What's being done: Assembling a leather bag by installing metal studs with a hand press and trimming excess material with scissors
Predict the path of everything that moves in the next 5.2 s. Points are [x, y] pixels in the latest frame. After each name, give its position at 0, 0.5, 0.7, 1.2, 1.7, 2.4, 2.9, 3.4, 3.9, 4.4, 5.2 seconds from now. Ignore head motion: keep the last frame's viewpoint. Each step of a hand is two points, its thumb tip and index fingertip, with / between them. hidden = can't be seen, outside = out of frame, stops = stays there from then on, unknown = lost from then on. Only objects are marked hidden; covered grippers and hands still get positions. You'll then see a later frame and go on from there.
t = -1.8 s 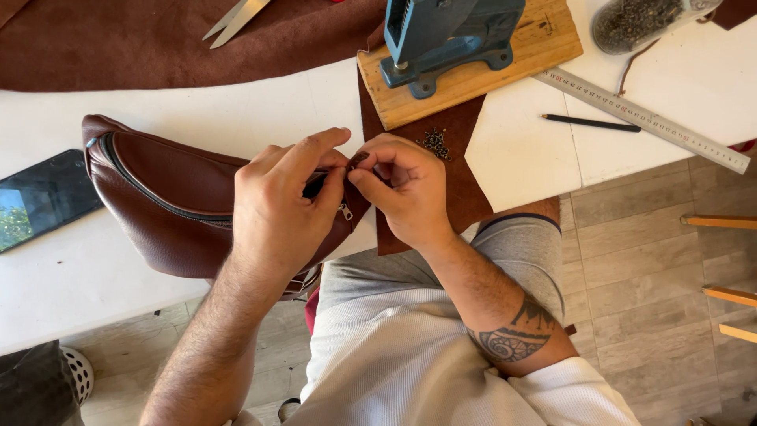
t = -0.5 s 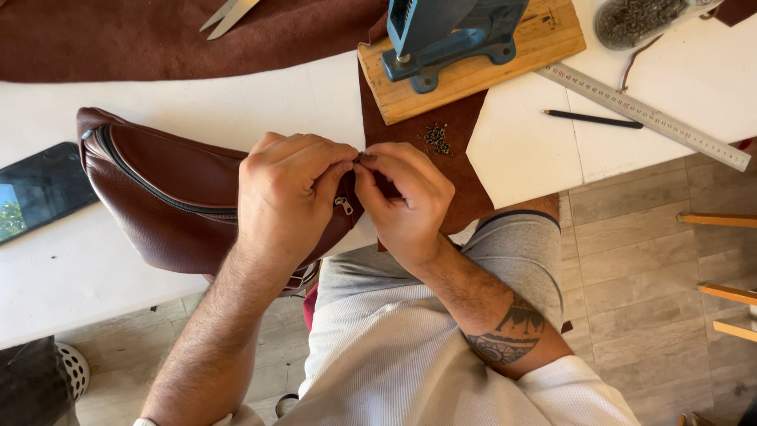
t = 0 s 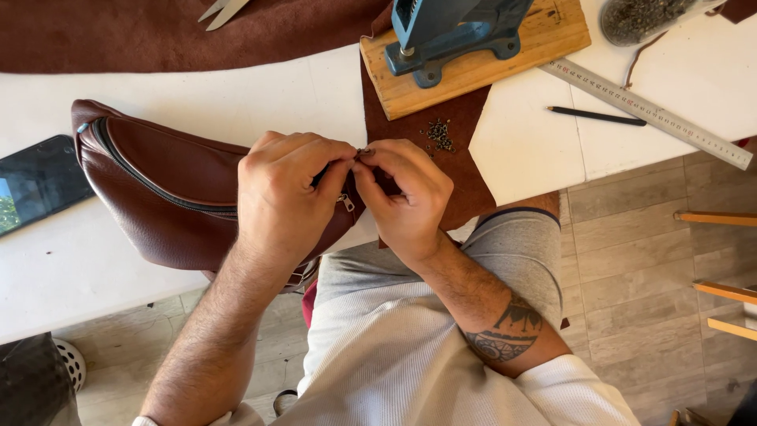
left hand: [340, 152]/[349, 155] [343, 152]/[350, 156] [343, 152]/[353, 160] [343, 149]/[350, 155] [340, 152]/[349, 150] [344, 149]/[349, 150] [346, 149]/[349, 150] [342, 157]/[347, 140] stops
right hand: [360, 156]/[363, 159] [372, 153]/[364, 160] [370, 152]/[365, 163] [362, 155]/[365, 165] [363, 149]/[367, 158] [359, 154]/[362, 162] [363, 152]/[362, 159] [359, 153]/[360, 161] [352, 166]/[352, 166] [355, 163]/[355, 159] [361, 152]/[379, 171]

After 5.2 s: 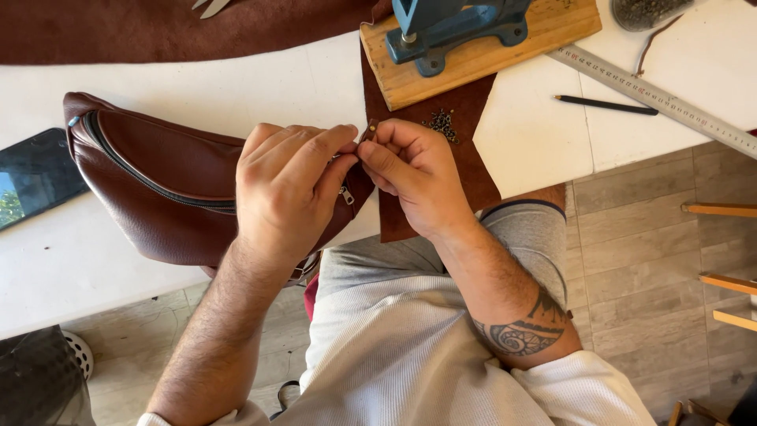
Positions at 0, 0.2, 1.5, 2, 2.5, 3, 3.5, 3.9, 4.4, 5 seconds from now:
brown leather zippered waist bag: [195, 191] [195, 189] [210, 186] [233, 202] [227, 198] [223, 198] [230, 197] [229, 194] [221, 195] [216, 195]
small metal stud: hidden hidden hidden hidden hidden hidden [365, 209] [353, 199] [347, 205] [346, 204]
left hand: [353, 141]/[349, 133] [354, 137]/[354, 136] [360, 172]/[390, 130] [366, 247]/[376, 238] [349, 229]/[373, 234] [340, 229]/[370, 224] [349, 226]/[352, 213] [345, 205]/[340, 196] stops
right hand: [360, 146]/[379, 166] [360, 146]/[379, 163] [377, 173]/[380, 185] [385, 224]/[377, 240] [457, 155]/[449, 157] [460, 113]/[459, 109] [369, 211]/[367, 211] [356, 200]/[354, 198] [347, 206]/[344, 202] [343, 201]/[343, 201]

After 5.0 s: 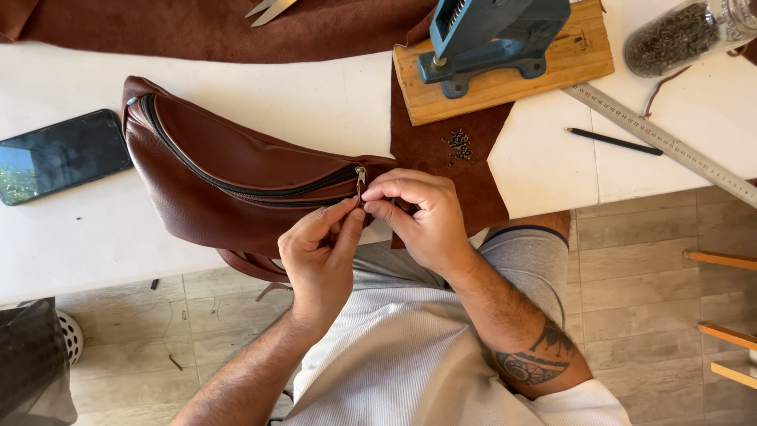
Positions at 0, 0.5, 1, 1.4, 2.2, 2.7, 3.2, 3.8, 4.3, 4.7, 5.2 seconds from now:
brown leather zippered waist bag: [246, 181] [245, 184] [245, 184] [248, 183] [245, 189] [245, 190] [244, 187] [221, 179] [259, 169] [279, 173] [292, 171]
small metal stud: [363, 202] [363, 209] [365, 209] [367, 203] hidden hidden hidden hidden [424, 106] [426, 108] [428, 110]
left hand: [361, 211]/[357, 198] [368, 218]/[364, 216] [366, 219]/[362, 221] [371, 217]/[367, 211] [356, 226]/[350, 221] [350, 225]/[350, 219] [354, 214]/[350, 210] [368, 174]/[352, 173] [354, 142]/[346, 134] [400, 114]/[404, 108] [410, 124]/[417, 128]
right hand: [361, 200]/[361, 200] [360, 202]/[364, 202] [359, 203]/[367, 206] [368, 201]/[366, 203] [355, 216]/[362, 216] [353, 214]/[354, 215] [387, 184]/[385, 166] [353, 184]/[357, 163] [413, 119]/[425, 111] [413, 123]/[414, 108] [445, 120]/[435, 98]

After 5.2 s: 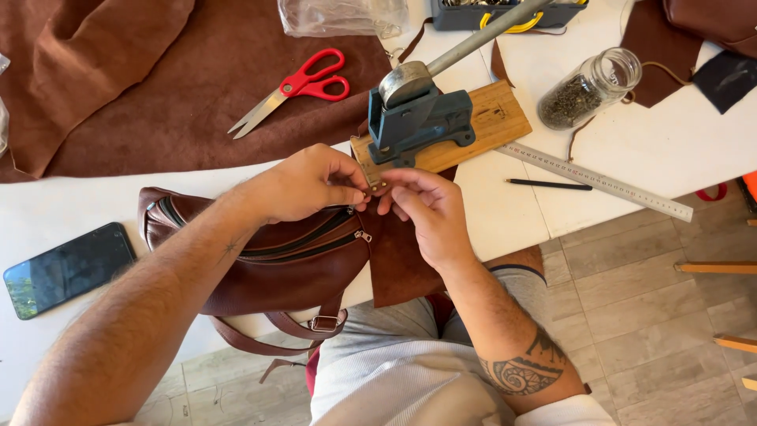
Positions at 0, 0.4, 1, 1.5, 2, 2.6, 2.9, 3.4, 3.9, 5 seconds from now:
brown leather zippered waist bag: [272, 251] [272, 251] [280, 239] [282, 242] [282, 245] [287, 244] [291, 238] [295, 238] [280, 237] [280, 237]
blue hand press on wooden base: [422, 124] [422, 124] [422, 124] [422, 124] [422, 124] [427, 124] [446, 123] [490, 92] [476, 105] [410, 147]
small metal stud: [377, 186] [382, 171] hidden hidden hidden hidden hidden hidden hidden hidden
left hand: [364, 198]/[371, 201] [378, 183]/[381, 184] [375, 152]/[373, 155] [369, 150]/[370, 156] [376, 148]/[376, 137] [380, 154]/[373, 152] [378, 156]/[362, 160] [282, 160]/[271, 157] [12, 84]/[66, 50] unknown
right hand: [393, 191]/[381, 175] [388, 162]/[391, 152] [393, 142]/[404, 138] [392, 141]/[404, 138] [392, 140]/[404, 137] outside outside/[278, 41] [113, 86]/[210, 110] [152, 98]/[189, 110] [459, 93]/[472, 97]

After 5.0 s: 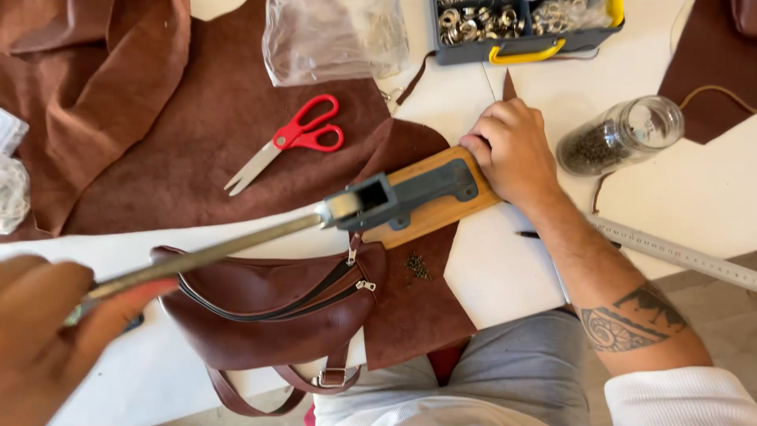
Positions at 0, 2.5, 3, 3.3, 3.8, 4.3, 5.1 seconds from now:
blue hand press on wooden base: [408, 195] hidden hidden hidden [378, 304] [387, 276] [399, 192]
right hand: [457, 142]/[473, 144] [364, 228]/[358, 234] [367, 225]/[362, 233] [366, 226]/[359, 236] [361, 227]/[363, 248] [366, 242]/[368, 245] [433, 120]/[459, 123]

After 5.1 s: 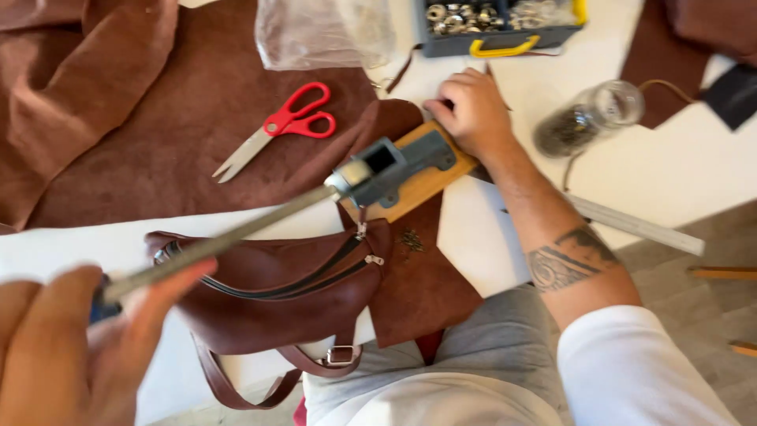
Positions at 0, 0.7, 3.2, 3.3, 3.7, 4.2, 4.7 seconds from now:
blue hand press on wooden base: [396, 169] [401, 226] hidden [381, 243] [381, 228] [394, 166] [403, 151]
left hand: [206, 271]/[80, 260] [206, 294]/[81, 302] unknown
right hand: [422, 105]/[446, 108] [357, 218]/[354, 218] [356, 198]/[355, 219] [356, 199]/[354, 219] [381, 203]/[392, 228] [434, 82]/[455, 92] [439, 82]/[460, 95]

